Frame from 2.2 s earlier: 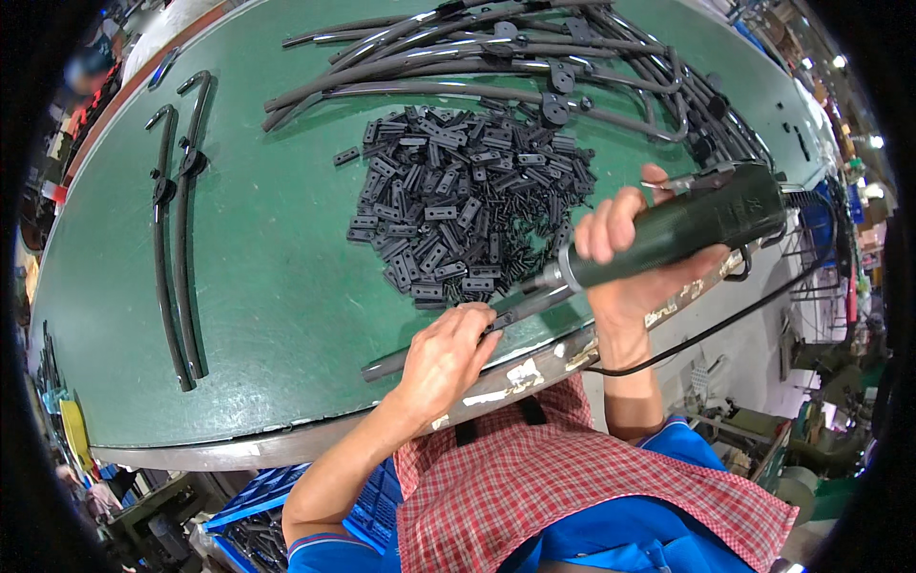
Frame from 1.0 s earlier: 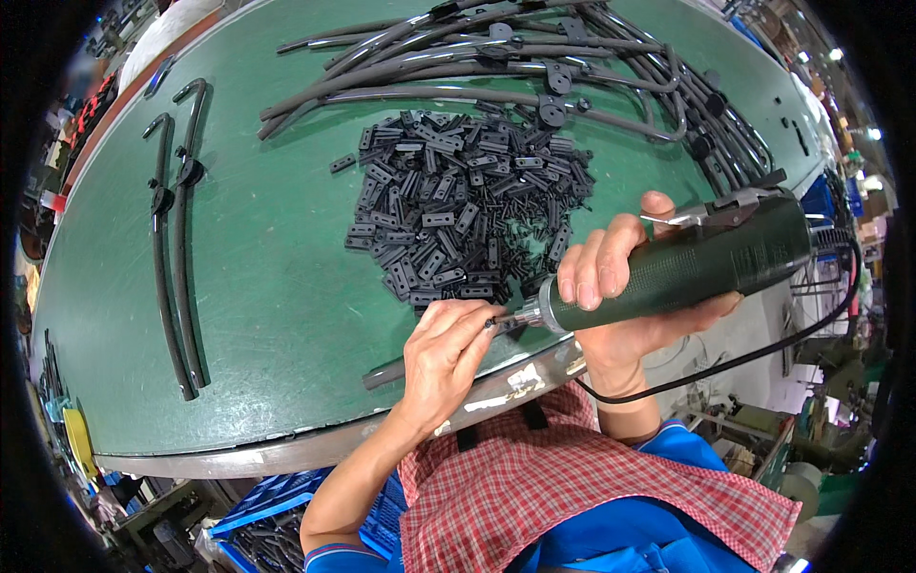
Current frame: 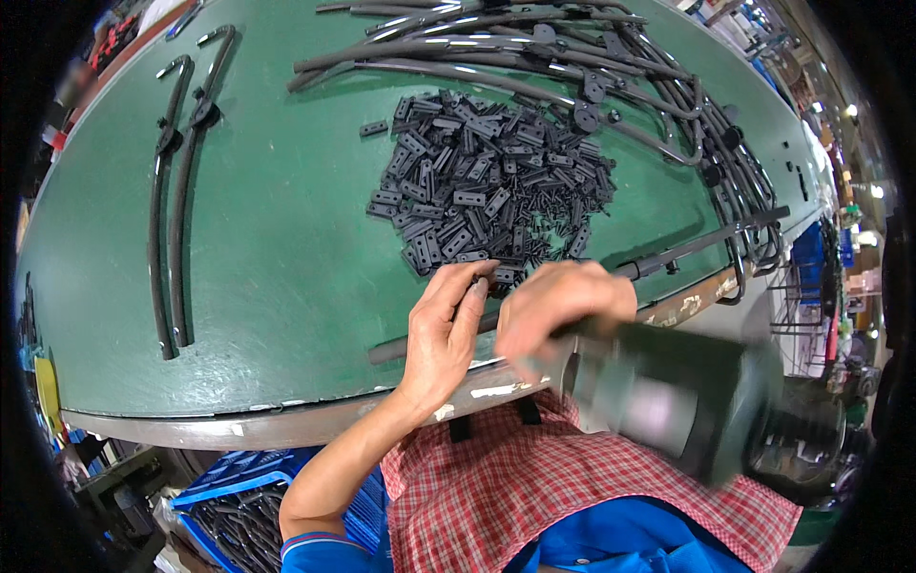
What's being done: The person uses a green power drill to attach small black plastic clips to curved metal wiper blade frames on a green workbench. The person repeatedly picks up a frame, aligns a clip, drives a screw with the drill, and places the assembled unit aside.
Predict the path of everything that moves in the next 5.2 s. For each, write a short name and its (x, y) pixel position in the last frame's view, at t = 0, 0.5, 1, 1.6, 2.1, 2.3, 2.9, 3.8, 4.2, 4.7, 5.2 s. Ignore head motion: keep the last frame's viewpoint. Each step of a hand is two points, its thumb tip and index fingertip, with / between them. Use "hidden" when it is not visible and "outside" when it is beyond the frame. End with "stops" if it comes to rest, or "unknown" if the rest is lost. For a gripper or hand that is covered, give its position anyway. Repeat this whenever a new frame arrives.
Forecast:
green power drill: (666, 394) (718, 295) (709, 285) (707, 287) (677, 274) (674, 268) (667, 262) (655, 291) (651, 294) (654, 294) (690, 286)
curved dark metal frame: (618, 272) (526, 311) (535, 312) (577, 209) (184, 162) stops
curved dark metal frame: hidden hidden hidden hidden outside outside outside (591, 277) (581, 273) (598, 275) (595, 278)
small black plastic clip: (517, 315) (517, 315) (481, 300) (436, 282) hidden hidden hidden hidden hidden hidden hidden
small black plastic clip: hidden hidden hidden hidden hidden hidden hidden hidden (532, 231) (475, 318) (489, 322)
left hand: (484, 289)/(492, 267) (499, 316)/(511, 293) (512, 331)/(527, 298) (400, 301)/(405, 274) (151, 204)/(134, 215) (386, 26)/(381, 16) (476, 0)/(465, 18) (534, 316)/(543, 284) (540, 238)/(527, 224) (475, 330)/(475, 306) (483, 340)/(479, 322)
right hand: (606, 342)/(532, 310) (763, 355)/(705, 202) (763, 326)/(703, 212) (738, 290)/(714, 254) (698, 279)/(682, 245) (695, 277)/(677, 245) (687, 267)/(671, 240) (687, 287)/(645, 239) (685, 286)/(635, 238) (690, 288)/(643, 240) (734, 298)/(680, 225)

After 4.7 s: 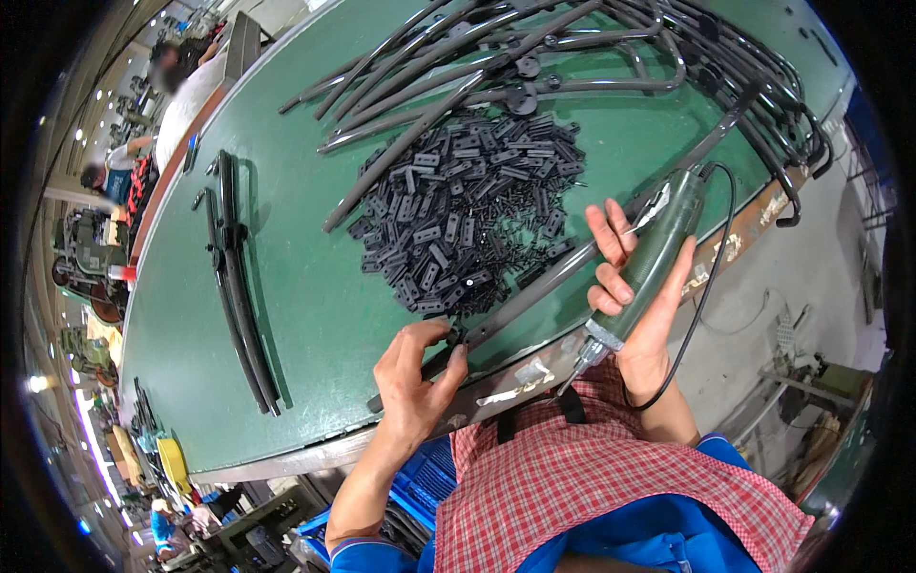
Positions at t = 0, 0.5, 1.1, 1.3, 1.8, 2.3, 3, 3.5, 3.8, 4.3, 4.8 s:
green power drill: (648, 258) (646, 251) (482, 379) (466, 414) (543, 233) (555, 264) (548, 292) (415, 402) (471, 387) (583, 225) (711, 217)
curved dark metal frame: (580, 258) (573, 263) (520, 325) (601, 239) (523, 303) (517, 312) (523, 309) (602, 241) (596, 237) (523, 288) (220, 275)
small black plastic clip: (452, 338) (481, 335) (487, 336) (490, 338) (483, 333) (484, 331) (479, 339) (490, 337) (481, 332) (467, 323) hidden
left hand: (459, 347)/(446, 328) (483, 351)/(469, 337) (485, 352)/(472, 339) (489, 355)/(476, 342) (483, 347)/(469, 327) (475, 339)/(473, 318) (486, 353)/(471, 314) (486, 354)/(480, 330) (488, 346)/(482, 332) (460, 341)/(450, 321) (249, 341)/(253, 356)
right hand: (695, 236)/(612, 203) (719, 244)/(601, 185) (470, 419)/(423, 301) (417, 413)/(400, 346) (539, 304)/(484, 197) (677, 305)/(488, 174) (663, 352)/(481, 210) (408, 391)/(384, 344) (402, 363)/(394, 345) (667, 252)/(478, 193) (740, 216)/(689, 194)

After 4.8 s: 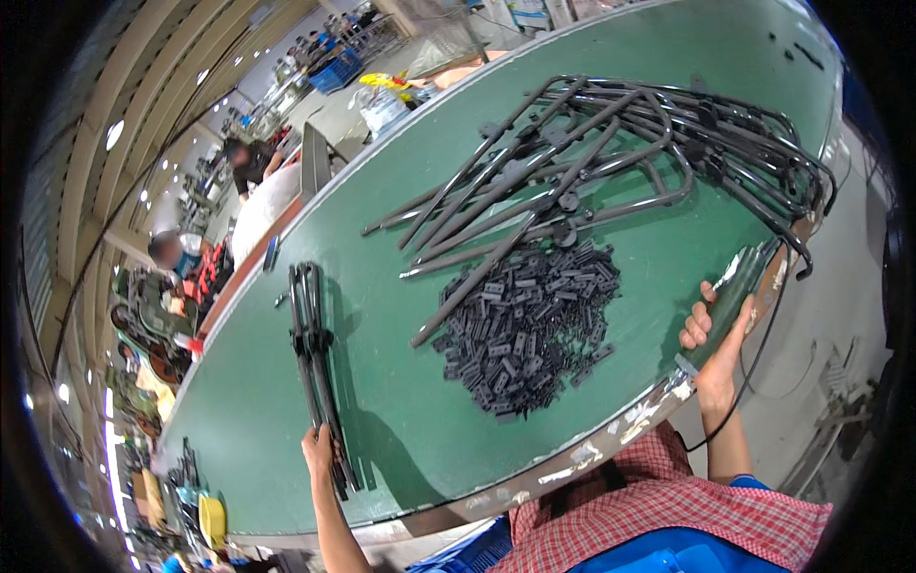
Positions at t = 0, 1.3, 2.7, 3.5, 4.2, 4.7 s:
green power drill: (726, 304) (726, 306) (691, 355) (714, 340) (664, 342) (661, 344)
curved dark metal frame: (479, 160) (486, 141) (656, 329) (656, 329) (615, 363) (613, 366)
left hand: (329, 424)/(331, 438) (427, 302)/(420, 293) (551, 355)/(546, 359) (566, 413)/(582, 393) (539, 366)/(546, 354) (542, 361)/(547, 344)
right hand: (750, 295)/(706, 289) (751, 298)/(708, 292) (733, 352)/(646, 335) (780, 340)/(710, 269) (699, 317)/(638, 309) (696, 319)/(634, 312)

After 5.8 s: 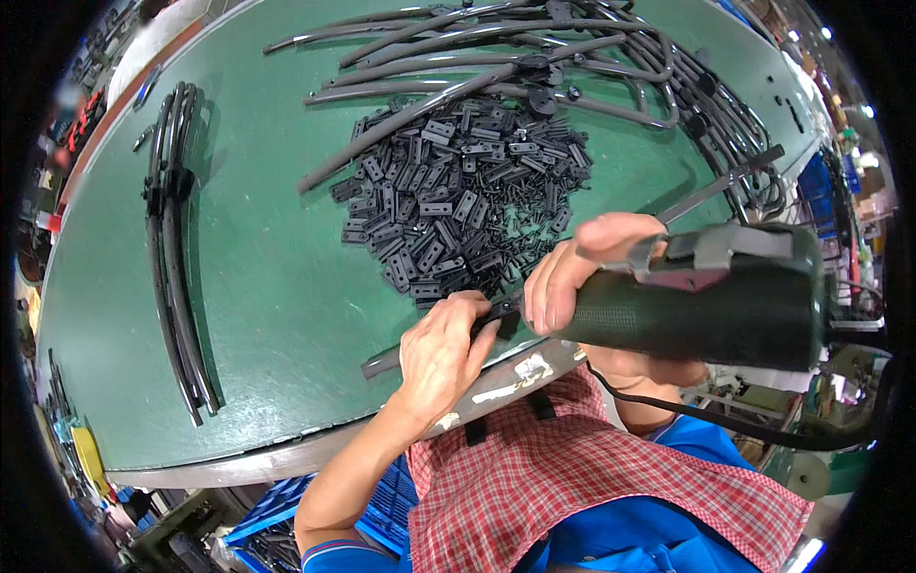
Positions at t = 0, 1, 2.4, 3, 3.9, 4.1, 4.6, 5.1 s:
green power drill: (687, 304) (679, 220) (646, 259) (653, 203) (676, 250) (676, 252) (680, 247) (742, 247)
curved dark metal frame: (522, 298) (530, 281) (515, 298) (550, 277) (200, 203) stops
curved dark metal frame: (458, 20) (458, 20) (458, 20) (458, 20) (458, 20) (483, 22) outside (571, 282)
left hand: (493, 325)/(482, 309) (489, 321)/(485, 277) (489, 329)/(480, 302) (491, 327)/(484, 304) (347, 62)/(343, 58) (413, 35)/(405, 23) (428, 98)/(416, 84) (479, 344)/(474, 318)
right hand: (684, 335)/(568, 210) (757, 262)/(643, 139) (731, 333)/(557, 176) (714, 201)/(621, 149) (700, 254)/(667, 229) (699, 254)/(664, 230) (700, 250)/(667, 224) (773, 284)/(716, 189)

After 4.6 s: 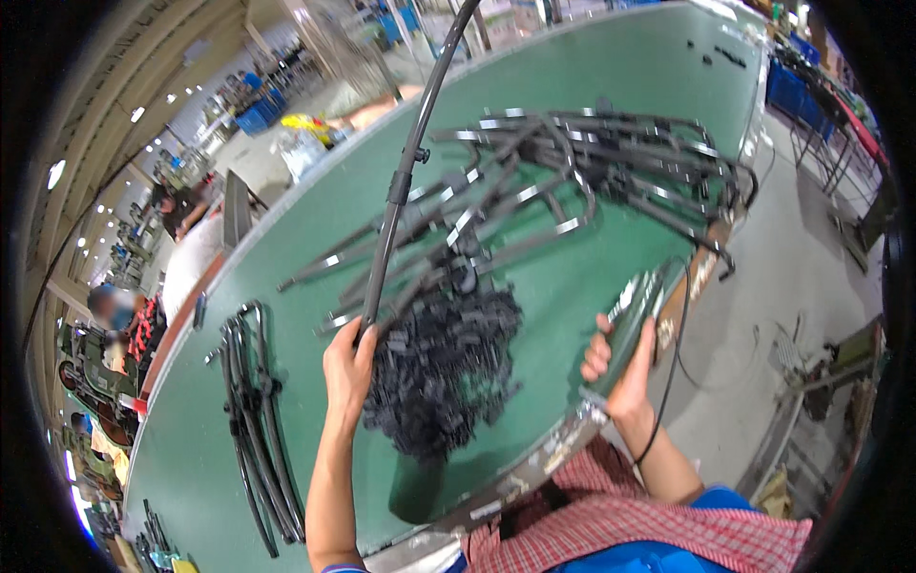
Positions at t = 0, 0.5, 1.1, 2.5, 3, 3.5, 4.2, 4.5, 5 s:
green power drill: (625, 332) (615, 344) (497, 346) (527, 416) (577, 361) (603, 368) (574, 397) (572, 396) (564, 385)
curved dark metal frame: (405, 172) (549, 404) (536, 399) (502, 369) (502, 369) (533, 360) (534, 413) (532, 409) (524, 404)
small black plastic clip: hidden hidden hidden hidden hidden hidden (489, 417) (486, 420) (451, 460)
left hand: (369, 332)/(361, 321) (467, 479)/(461, 462) (461, 474)/(456, 461) (437, 466)/(446, 458) (444, 487)/(436, 462) (437, 497)/(431, 481) (474, 438)/(471, 427) (484, 429)/(476, 416) (459, 471)/(444, 458)
right hand: (651, 320)/(601, 321) (671, 354)/(566, 310) (487, 394)/(473, 322) (604, 431)/(487, 363) (624, 332)/(546, 324) (641, 338)/(579, 342) (610, 371)/(538, 367) (608, 373)/(536, 370) (599, 359)/(528, 357)

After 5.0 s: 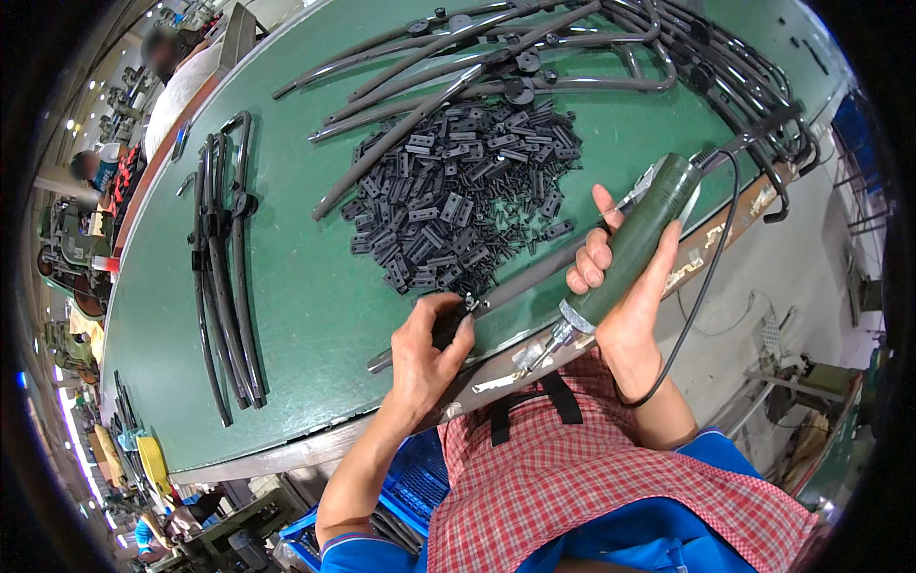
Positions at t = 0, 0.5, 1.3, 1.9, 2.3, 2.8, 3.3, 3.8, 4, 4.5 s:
green power drill: (634, 241) (638, 227) (508, 319) (654, 168) (630, 185) (644, 186) (577, 199) (586, 190) (626, 200) (465, 299)
curved dark metal frame: (572, 254) (569, 250) (588, 247) (567, 245) (550, 267) (542, 280) stops
small black plastic clip: (465, 305) (478, 306) (492, 305) (482, 297) stops
left hand: (469, 323)/(455, 302) (479, 321)/(467, 304) (484, 323)/(477, 304) (482, 317)/(470, 297) (487, 303)/(483, 276) (459, 265)/(470, 262) (437, 254)/(450, 255) (442, 260)/(459, 268) (411, 254)/(445, 257) (410, 250)/(446, 266)
right hand: (683, 224)/(598, 194) (701, 210)/(604, 169) (472, 338)/(432, 264) (712, 181)/(592, 109) (676, 240)/(565, 126) (739, 226)/(598, 106) (680, 262)/(531, 108) (700, 245)/(546, 91) (745, 262)/(571, 93) (505, 331)/(395, 229)

